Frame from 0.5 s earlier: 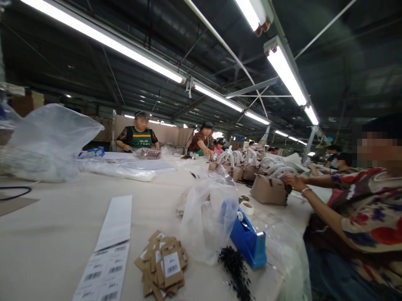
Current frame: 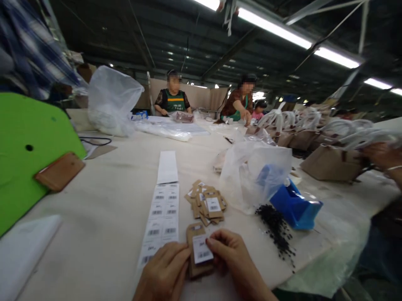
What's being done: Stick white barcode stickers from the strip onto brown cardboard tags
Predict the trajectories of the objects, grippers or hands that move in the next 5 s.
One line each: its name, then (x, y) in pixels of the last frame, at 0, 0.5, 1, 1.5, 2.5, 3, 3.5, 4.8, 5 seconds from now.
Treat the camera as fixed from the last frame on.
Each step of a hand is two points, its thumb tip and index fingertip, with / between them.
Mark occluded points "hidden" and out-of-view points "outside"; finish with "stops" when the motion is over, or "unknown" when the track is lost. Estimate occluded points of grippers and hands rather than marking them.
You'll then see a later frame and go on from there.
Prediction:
white barcode sticker: (202, 248) (205, 242) (199, 249) (197, 250) (198, 250) (198, 251) (198, 251) (195, 252) (193, 253)
right hand: (203, 240)/(207, 250) (207, 234)/(211, 243) (201, 238)/(205, 249) (200, 238)/(205, 250) (201, 240)/(205, 251) (201, 240)/(206, 251) (202, 241)/(207, 251) (207, 252)/(198, 245) (202, 259)/(190, 246)

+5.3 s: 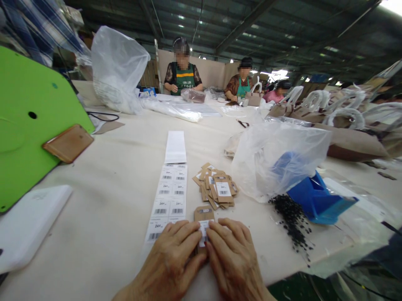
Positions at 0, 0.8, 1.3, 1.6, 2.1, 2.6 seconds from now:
white barcode sticker: (204, 233) (206, 235) (206, 235) (210, 235) (221, 184) (220, 187)
brown cardboard tag: (204, 229) (204, 229) (204, 229) (209, 232) (224, 185) (222, 188)
left hand: (200, 248)/(206, 237) (201, 251)/(209, 247) (203, 251)/(210, 246) (202, 250)/(208, 238) (198, 252)/(206, 239) (152, 210)/(145, 199)
right hand: (214, 243)/(205, 233) (228, 226)/(222, 234) (208, 211)/(213, 222) (211, 212)/(215, 223) (237, 191)/(236, 191) (221, 243)/(215, 233)

